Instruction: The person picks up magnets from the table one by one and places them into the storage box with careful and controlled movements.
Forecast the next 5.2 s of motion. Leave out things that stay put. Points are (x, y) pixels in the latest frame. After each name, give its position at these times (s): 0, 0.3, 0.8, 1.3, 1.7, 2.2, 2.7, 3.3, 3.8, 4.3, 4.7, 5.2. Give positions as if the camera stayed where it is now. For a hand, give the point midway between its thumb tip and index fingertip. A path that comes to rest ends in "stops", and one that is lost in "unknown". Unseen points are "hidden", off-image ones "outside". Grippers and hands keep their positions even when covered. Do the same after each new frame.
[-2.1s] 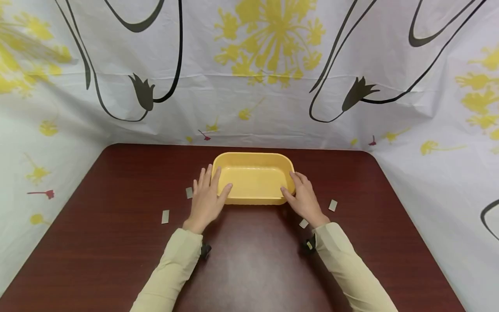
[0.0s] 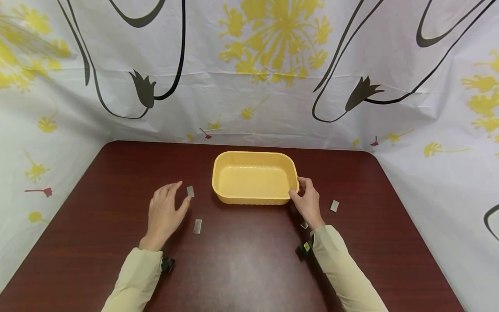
left hand: (190, 190) (188, 193) (190, 203) (193, 210) (193, 216) (198, 222) (201, 224) stops

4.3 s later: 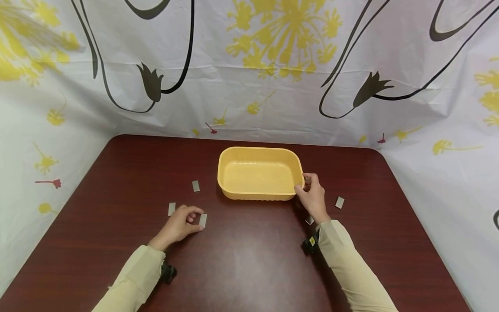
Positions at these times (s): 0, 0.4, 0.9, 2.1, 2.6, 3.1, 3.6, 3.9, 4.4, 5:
left hand: (207, 221) (207, 221) (205, 221) (202, 218) (203, 216) (202, 216) (201, 213) (201, 213) (201, 212) (207, 214)

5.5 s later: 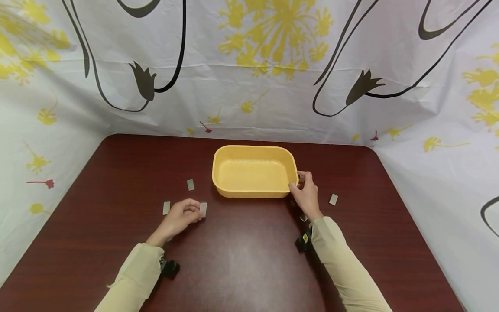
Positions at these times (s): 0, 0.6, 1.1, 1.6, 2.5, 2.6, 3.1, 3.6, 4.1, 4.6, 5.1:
small rectangular silver magnet: (203, 210) (211, 205) (216, 200) (221, 194) (225, 183) (226, 181) (231, 177) (236, 173) (241, 167) (247, 167) (253, 166)
left hand: (205, 210) (214, 206) (219, 202) (223, 195) (228, 184) (230, 182) (234, 178) (240, 173) (245, 167) (250, 166) (257, 166)

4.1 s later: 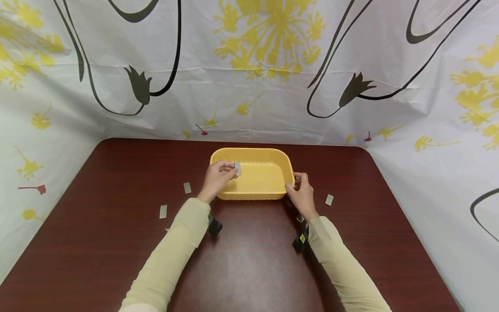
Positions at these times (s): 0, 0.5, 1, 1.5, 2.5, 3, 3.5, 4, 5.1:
small rectangular silver magnet: (238, 169) (243, 169) (250, 168) (253, 173) (249, 177) (248, 177) (249, 178) (253, 183) (253, 183)
left hand: (241, 168) (247, 168) (253, 168) (256, 174) (253, 178) (252, 178) (253, 179) (252, 178) (249, 163)

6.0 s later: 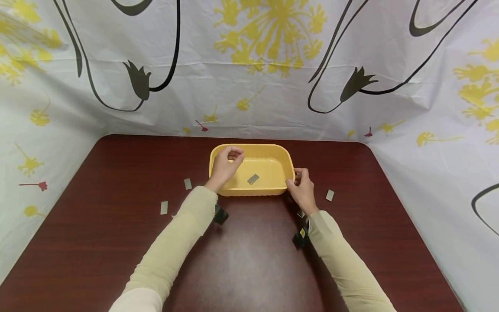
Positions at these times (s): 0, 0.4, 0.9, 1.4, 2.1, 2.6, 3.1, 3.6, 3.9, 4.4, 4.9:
left hand: (247, 153) (235, 152) (223, 156) (213, 164) (203, 168) (198, 171) (186, 177) (177, 182) (173, 186) (170, 193) (170, 201)

